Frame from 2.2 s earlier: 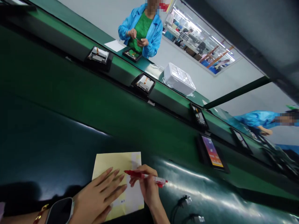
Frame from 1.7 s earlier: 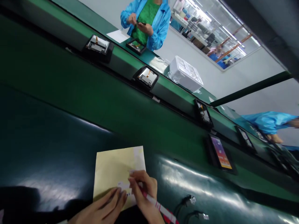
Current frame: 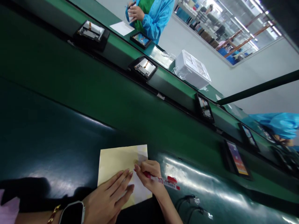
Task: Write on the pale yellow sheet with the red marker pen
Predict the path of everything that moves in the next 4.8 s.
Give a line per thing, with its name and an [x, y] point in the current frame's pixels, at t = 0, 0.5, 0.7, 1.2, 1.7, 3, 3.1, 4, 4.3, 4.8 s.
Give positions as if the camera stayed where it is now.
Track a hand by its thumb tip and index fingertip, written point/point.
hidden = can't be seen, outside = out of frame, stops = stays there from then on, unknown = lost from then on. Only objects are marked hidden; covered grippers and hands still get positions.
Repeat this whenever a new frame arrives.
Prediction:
left hand: [120, 201]/[133, 185] [124, 205]/[134, 185] [116, 200]/[134, 186] [112, 201]/[134, 185] [113, 200]/[134, 185] [117, 201]/[134, 185] [118, 201]/[134, 185] [125, 207]/[134, 185] [120, 203]/[134, 185] [113, 201]/[133, 184]

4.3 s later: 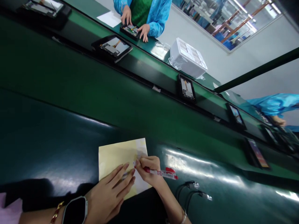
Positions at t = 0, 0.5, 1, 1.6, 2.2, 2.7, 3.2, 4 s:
left hand: [123, 195]/[135, 177] [116, 193]/[134, 177] [116, 194]/[134, 177] [119, 194]/[134, 178] [123, 196]/[135, 177] [128, 198]/[135, 176] stops

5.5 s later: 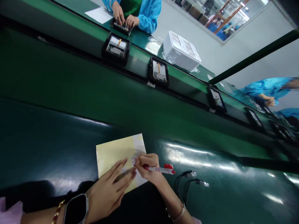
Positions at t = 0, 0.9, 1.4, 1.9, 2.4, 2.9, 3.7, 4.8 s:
red marker pen: [154, 169] [154, 169] [155, 169] [155, 168] [156, 168] [156, 168] [159, 173] [157, 173]
left hand: [129, 192]/[135, 172] [129, 192]/[135, 173] [128, 193]/[135, 173] [128, 192]/[135, 173] [128, 192]/[136, 173] [128, 193]/[135, 172] [127, 195]/[135, 178] [126, 196]/[134, 178]

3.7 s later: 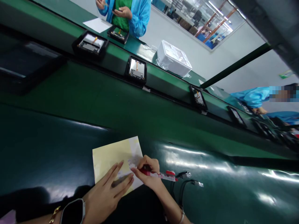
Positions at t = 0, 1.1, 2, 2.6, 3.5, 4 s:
right hand: [132, 167]/[141, 173] [135, 163]/[147, 176] [134, 166]/[138, 167] [131, 167]/[141, 171] [133, 166]/[141, 172] [133, 165]/[145, 175]

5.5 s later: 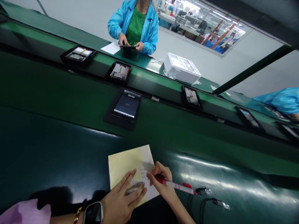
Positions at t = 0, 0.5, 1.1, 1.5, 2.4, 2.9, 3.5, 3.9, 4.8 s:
red marker pen: [171, 184] [165, 186] [165, 187] [165, 186] [165, 186] [166, 186] [169, 188] stops
left hand: [131, 202]/[146, 189] [140, 206]/[146, 188] [139, 209]/[146, 189] [139, 208]/[146, 188] stops
right hand: [147, 170]/[156, 179] [145, 173]/[157, 184] [145, 174]/[156, 185] [145, 175]/[157, 185] [146, 174]/[158, 185] [146, 173]/[159, 185] [148, 174]/[160, 189] [146, 177]/[158, 191] [147, 178]/[159, 192]

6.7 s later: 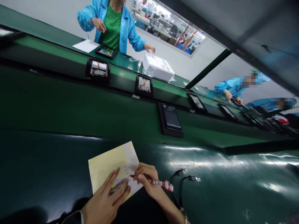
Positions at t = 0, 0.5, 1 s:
right hand: [138, 177]/[134, 182] [133, 174]/[147, 185] [133, 173]/[146, 183]

